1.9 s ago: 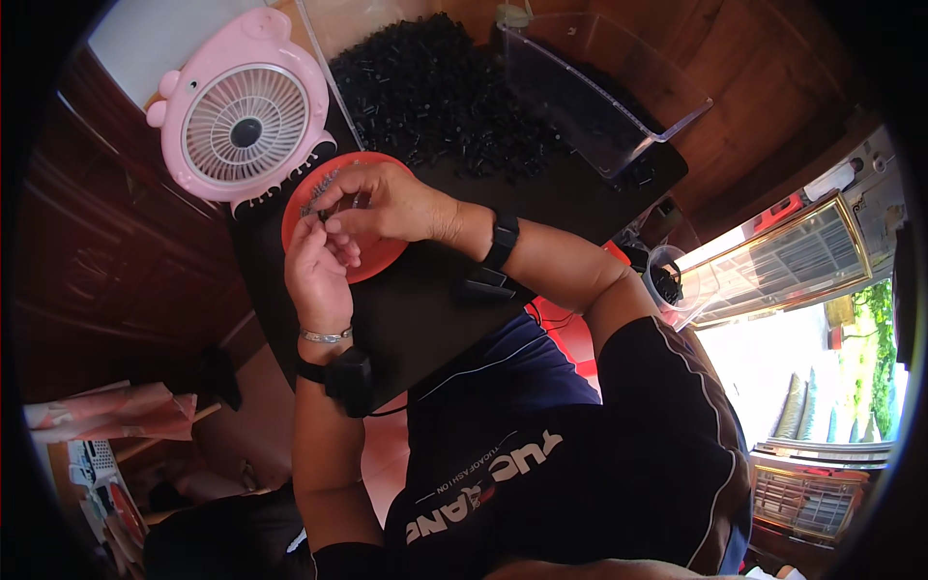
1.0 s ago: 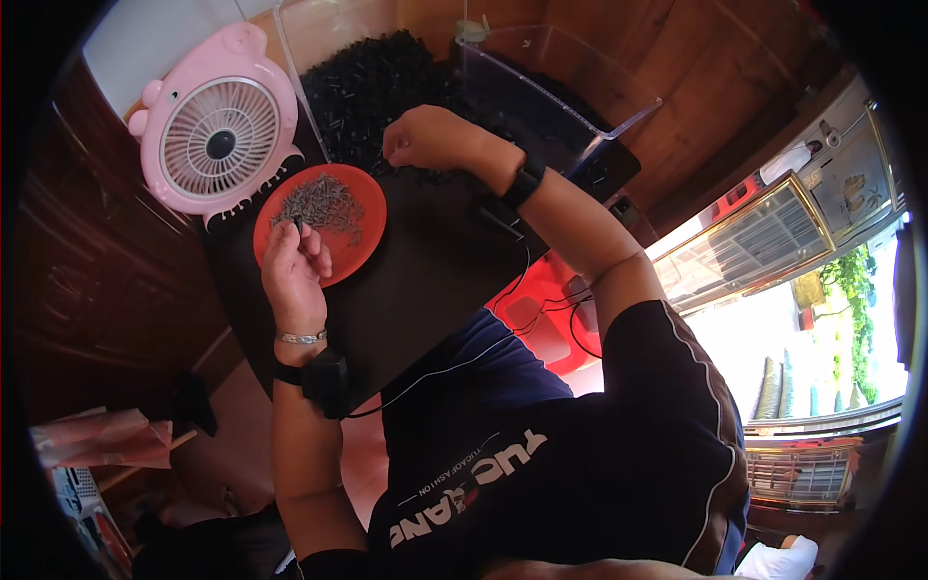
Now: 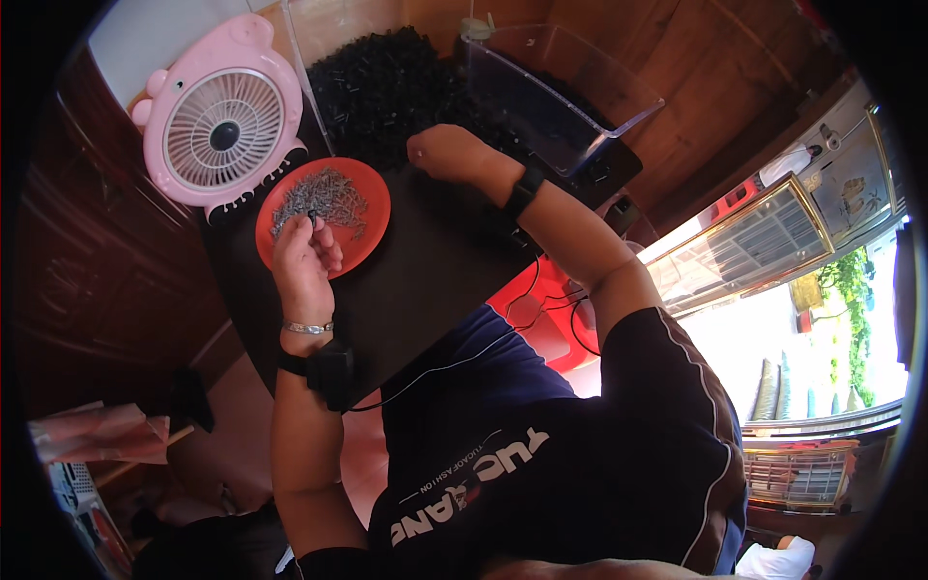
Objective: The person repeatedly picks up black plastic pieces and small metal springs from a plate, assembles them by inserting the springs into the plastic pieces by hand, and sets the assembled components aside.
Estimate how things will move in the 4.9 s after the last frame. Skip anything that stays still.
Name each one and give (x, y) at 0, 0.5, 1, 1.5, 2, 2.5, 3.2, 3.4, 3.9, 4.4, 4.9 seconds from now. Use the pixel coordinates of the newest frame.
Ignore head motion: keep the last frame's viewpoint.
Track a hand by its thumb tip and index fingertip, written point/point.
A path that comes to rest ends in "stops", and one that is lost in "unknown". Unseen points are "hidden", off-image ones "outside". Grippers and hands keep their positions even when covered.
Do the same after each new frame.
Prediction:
black plastic clip piece: hidden hidden (327, 186) (316, 208) (322, 218) (315, 210) (324, 223) (330, 219) hidden hidden hidden
left hand: (304, 219)/(316, 225) (303, 218)/(314, 224) (306, 219)/(319, 226) (308, 219)/(324, 230) (312, 225)/(322, 233) (306, 226)/(318, 229) (309, 227)/(321, 209) (307, 221)/(322, 212) (300, 221)/(310, 222) (307, 219)/(316, 221) (328, 216)/(344, 226)
right hand: (425, 162)/(421, 163) (410, 188)/(406, 182) (334, 182)/(321, 181) (325, 209)/(313, 205) (335, 216)/(325, 208) (324, 230)/(308, 205) (329, 238)/(316, 217) (329, 235)/(319, 216) (509, 17)/outside (438, 210)/(430, 196) (371, 216)/(358, 209)

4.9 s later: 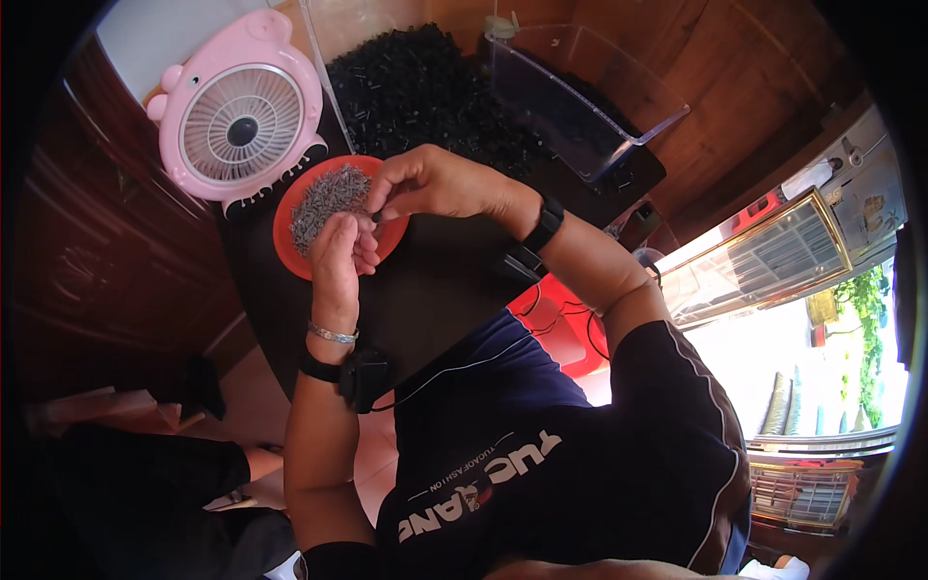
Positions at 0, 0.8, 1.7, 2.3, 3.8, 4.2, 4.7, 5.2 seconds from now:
black plastic clip piece: (376, 216) (286, 218) (309, 218) (308, 218) (321, 222) (348, 222) stops
black plastic clip piece: hidden hidden hidden hidden hidden (359, 182) (343, 211) (343, 213)
small metal spring: hidden hidden (322, 197) (309, 215) hidden hidden hidden hidden
left hand: (345, 217)/(362, 227) (277, 221)/(293, 219) (299, 218)/(315, 222) (301, 220)/(316, 218) (313, 217)/(328, 230) (337, 217)/(354, 233) stops
right hand: (389, 217)/(376, 211) (363, 219)/(355, 218) (326, 190)/(323, 197) (320, 224)/(313, 215) (464, 171)/(452, 163) (364, 174)/(351, 173) (348, 204)/(337, 201) (347, 207)/(346, 206)

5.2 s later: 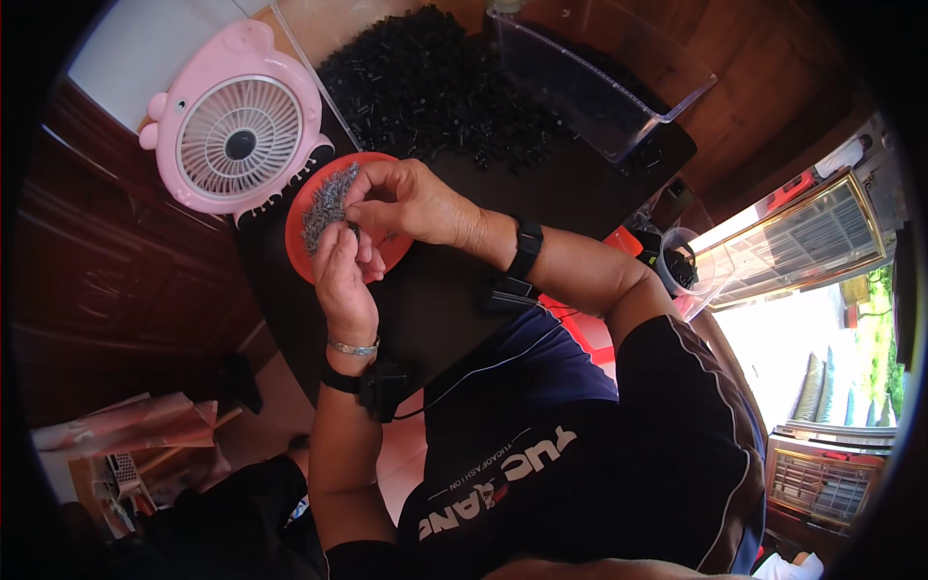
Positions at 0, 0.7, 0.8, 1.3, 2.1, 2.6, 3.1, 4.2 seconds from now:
left hand: (343, 225)/(363, 237) (336, 226)/(356, 228) (331, 226)/(349, 223) (334, 228)/(353, 232) (315, 226)/(334, 229) (314, 226)/(333, 228) (314, 226)/(333, 228) (331, 223)/(350, 227)
right hand: (352, 213)/(352, 212) (351, 227)/(347, 209) (354, 237)/(343, 210) (360, 247)/(345, 225) (503, 116)/(487, 104) (490, 148)/(477, 150) (469, 133)/(455, 130) (391, 189)/(377, 188)

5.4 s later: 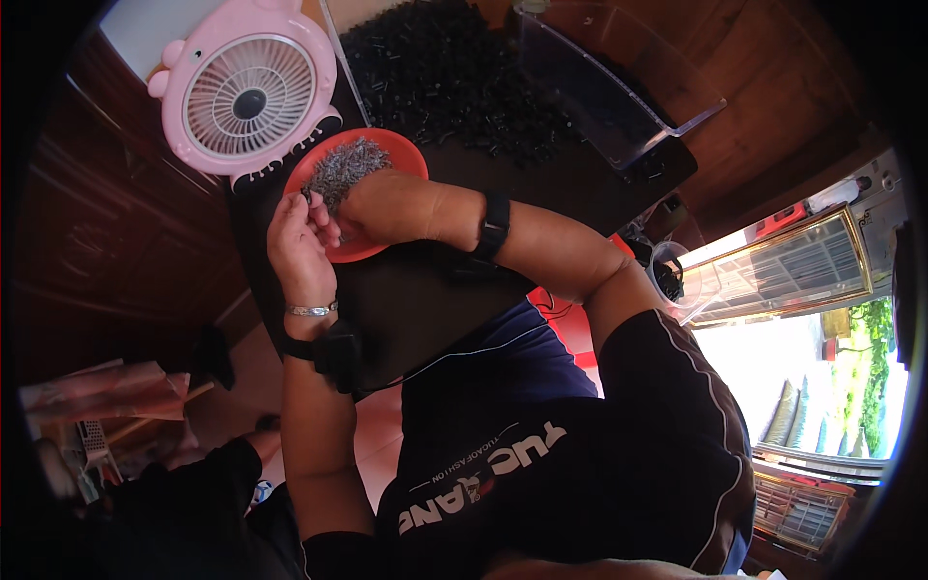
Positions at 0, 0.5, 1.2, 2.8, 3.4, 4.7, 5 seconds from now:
black plastic clip piece: (307, 197) (337, 195) (329, 203) (315, 196) (345, 199) stops
black plastic clip piece: hidden hidden hidden hidden (356, 174) (339, 192) (346, 199)
left hand: (297, 195)/(314, 199) (328, 194)/(344, 203) (318, 195)/(335, 204) (304, 193)/(322, 198) (333, 194)/(354, 209) (327, 198)/(342, 192) (329, 200)/(341, 196)
right hand: (363, 230)/(361, 227) (346, 186)/(340, 182) (328, 190)/(326, 188) (458, 136)/(451, 138) (359, 155)/(353, 169) (350, 222)/(335, 186) (357, 218)/(342, 191)

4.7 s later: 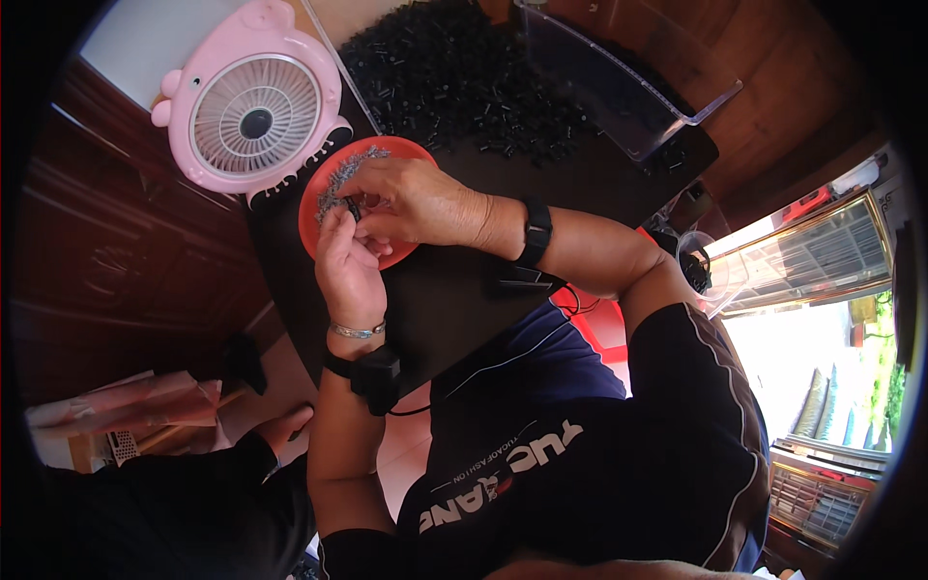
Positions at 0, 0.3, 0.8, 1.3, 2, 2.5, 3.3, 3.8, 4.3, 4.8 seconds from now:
black plastic clip piece: hidden hidden hidden hidden (373, 169) (345, 197) (329, 201) (319, 204) (347, 207) (344, 217)
small metal spring: hidden hidden hidden hidden hidden hidden hidden hidden (342, 185) (339, 210)
left hand: (340, 211)/(355, 204) (342, 213)/(355, 208) (316, 213)/(335, 207) unknown
right hand: (365, 233)/(348, 199) (372, 229)/(354, 204) (463, 34)/(456, 3) (460, 123)/(449, 124) (384, 172)/(367, 167) (358, 206)/(340, 193) (371, 202)/(351, 183) (377, 201)/(373, 196) (349, 178)/(342, 178) (347, 214)/(339, 212)

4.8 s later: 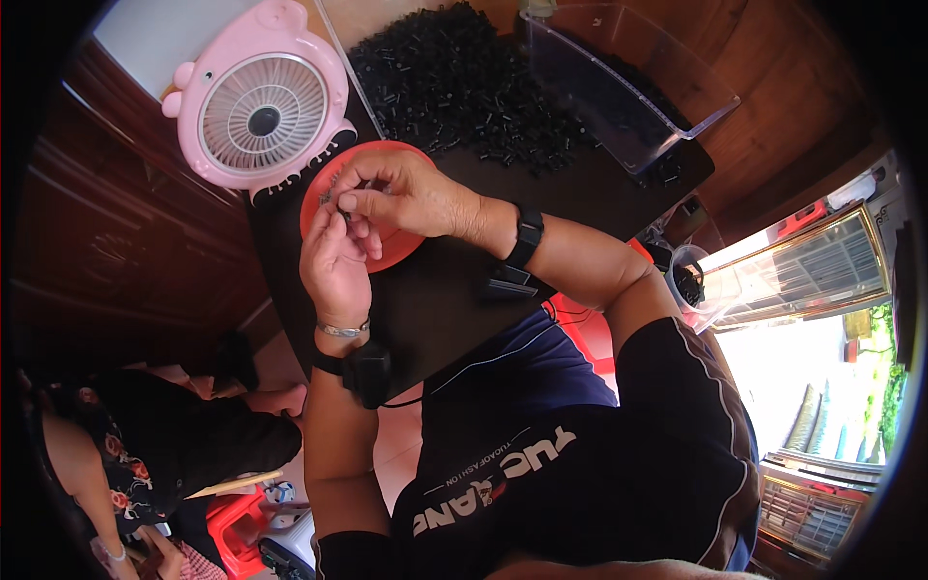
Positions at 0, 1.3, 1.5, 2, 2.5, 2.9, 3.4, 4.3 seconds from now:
black plastic clip piece: (345, 216) (335, 208) (337, 208) (348, 208) (358, 210) (363, 208) stops
black plastic clip piece: hidden hidden hidden (400, 132) (359, 199) (361, 191) (368, 203) (365, 207)
left hand: (334, 211)/(353, 196) (327, 208)/(342, 214) (329, 208)/(345, 213) (340, 210)/(356, 214) (347, 210)/(367, 213) (354, 211)/(372, 213) stops
right hand: (348, 213)/(341, 211) (451, 146)/(443, 140) (443, 156)/(437, 149) (409, 134)/(401, 131) (366, 194)/(356, 191) (369, 185)/(356, 182) (372, 195)/(372, 198) (360, 198)/(364, 204)

